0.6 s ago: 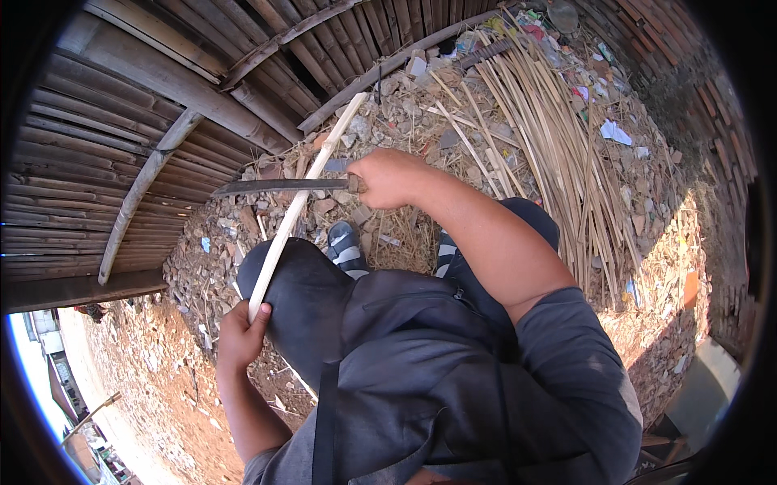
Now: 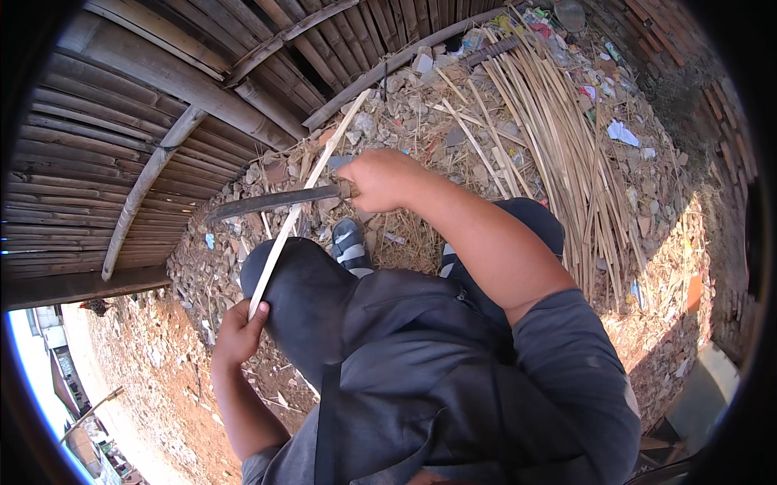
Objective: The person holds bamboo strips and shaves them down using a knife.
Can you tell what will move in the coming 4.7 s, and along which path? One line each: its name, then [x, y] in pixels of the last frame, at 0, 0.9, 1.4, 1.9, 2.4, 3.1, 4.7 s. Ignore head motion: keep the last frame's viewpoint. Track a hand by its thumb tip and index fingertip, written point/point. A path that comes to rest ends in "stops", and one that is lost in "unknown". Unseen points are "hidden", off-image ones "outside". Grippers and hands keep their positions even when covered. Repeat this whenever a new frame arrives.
long dark-bladed knife: [285, 199] [290, 201] [293, 196] [296, 192] [297, 192] [306, 159] [299, 162]
right hand: [364, 197]/[352, 184] [365, 201]/[358, 183] [371, 203]/[362, 187] [371, 204]/[362, 184] [374, 197]/[365, 180] [380, 184]/[370, 166] [374, 182]/[370, 161]

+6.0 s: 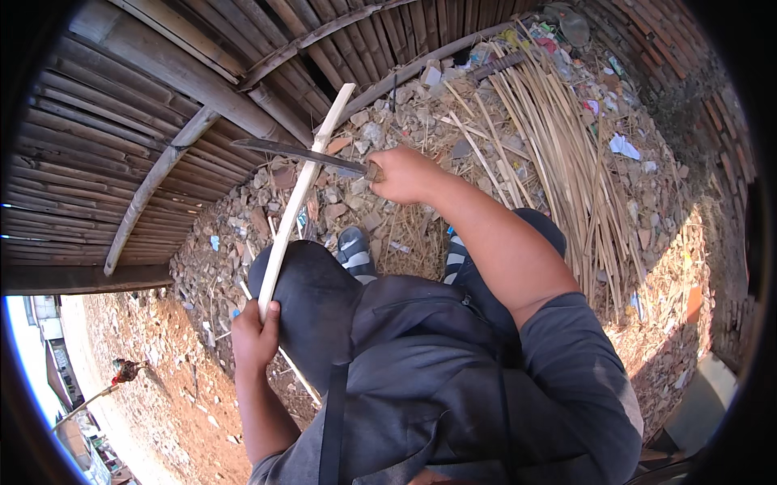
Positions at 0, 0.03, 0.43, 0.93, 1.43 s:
long dark-bladed knife: [307, 154] [305, 163] [330, 133] [310, 156] [317, 157]
right hand: [374, 187]/[372, 167] [373, 190]/[370, 172] [390, 170]/[390, 147] [378, 188]/[373, 171] [390, 177]/[384, 162]

